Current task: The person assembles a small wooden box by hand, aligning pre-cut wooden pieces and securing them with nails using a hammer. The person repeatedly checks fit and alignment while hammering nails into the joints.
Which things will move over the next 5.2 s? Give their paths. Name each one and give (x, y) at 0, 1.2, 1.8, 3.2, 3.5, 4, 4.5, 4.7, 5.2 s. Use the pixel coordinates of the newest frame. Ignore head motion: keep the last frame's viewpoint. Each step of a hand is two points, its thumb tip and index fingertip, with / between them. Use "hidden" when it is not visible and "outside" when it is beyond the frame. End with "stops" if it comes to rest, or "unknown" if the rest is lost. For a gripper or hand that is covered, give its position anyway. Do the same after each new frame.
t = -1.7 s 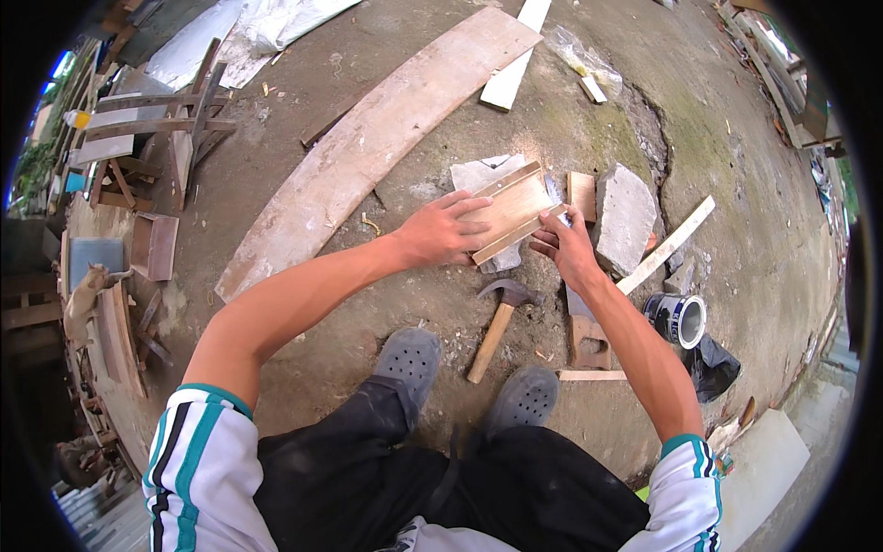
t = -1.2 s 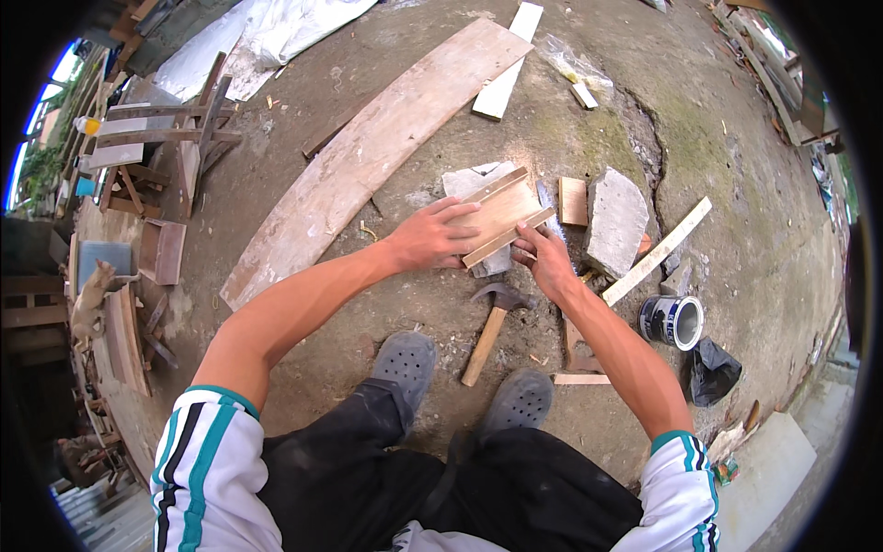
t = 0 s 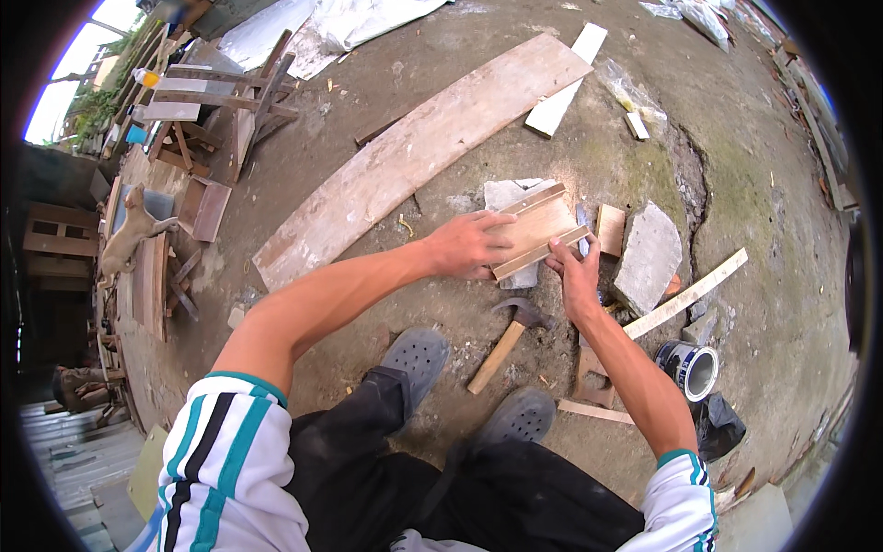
partly built wooden box: (534, 229) (506, 229) (521, 256) (522, 247) stops
wooden side strip: (541, 253) (509, 241) (539, 223) (529, 217) stops
left hand: (486, 273)/(506, 257) (494, 267)/(508, 194) (519, 222)/(515, 201) (505, 212)/(507, 193) (509, 212)/(516, 209) (480, 193)/(477, 198) (485, 209)/(483, 209) (485, 215)/(489, 200) (480, 216)/(481, 203)
right hand: (556, 239)/(579, 229) (530, 263)/(533, 159) (571, 255)/(584, 224) (563, 225)/(562, 226) (577, 218)/(570, 226) (577, 217)/(573, 225) (573, 224)/(573, 227) (572, 227)/(581, 217) (577, 241)/(574, 223)

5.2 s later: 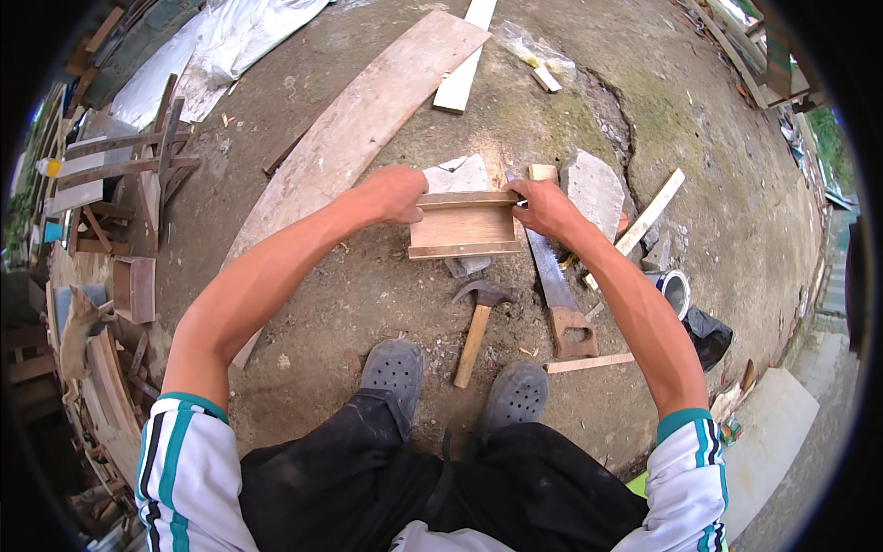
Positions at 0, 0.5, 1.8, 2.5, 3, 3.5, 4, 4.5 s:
wooden side strip: (464, 199) (463, 199) (464, 197) (466, 198) (496, 207) stops
left hand: (412, 213)/(409, 199) (413, 215)/(406, 200) (416, 216)/(411, 200) (439, 221)/(447, 179) (509, 182)/(507, 159) (639, 295)/(654, 280) (624, 300)/(640, 285) (611, 303)/(624, 286)
right hand: (517, 209)/(509, 192) (514, 211)/(516, 198) (499, 190)/(502, 201) (499, 188)/(500, 198) (564, 177)/(556, 192) (689, 351)/(681, 355) (687, 357)/(687, 353) (683, 346)/(683, 347)

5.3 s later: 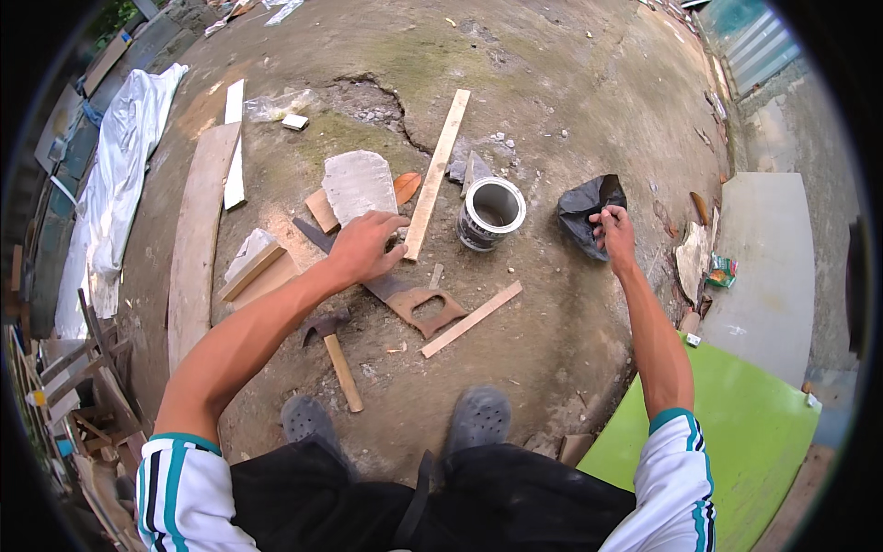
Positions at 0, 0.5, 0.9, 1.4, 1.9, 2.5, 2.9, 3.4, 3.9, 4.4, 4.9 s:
claw hammer with wooden handle: (337, 357) (337, 357) (337, 357) (337, 357) (337, 357) (337, 357) (337, 357) (353, 357) (356, 357) (361, 355) (370, 335)
small nail: hidden hidden hidden hidden (427, 172) (238, 217) (228, 236) (248, 257) stops
left hand: (404, 249)/(406, 223) (390, 271)/(392, 248) (456, 287)/(463, 266) (448, 286)/(456, 266) (277, 260)/(276, 243) (236, 224)/(243, 209) (231, 242)/(233, 234) (250, 257)/(250, 257) stops
right hand: (605, 211)/(602, 211) (600, 243)/(597, 239) (597, 238)/(594, 232) (605, 217)/(608, 214) (421, 183)/(423, 162) (242, 214)/(249, 209) (262, 268)/(283, 272) (343, 354)/(375, 351) (343, 354)/(375, 347) (350, 352)/(377, 339) (357, 336)/(372, 331)

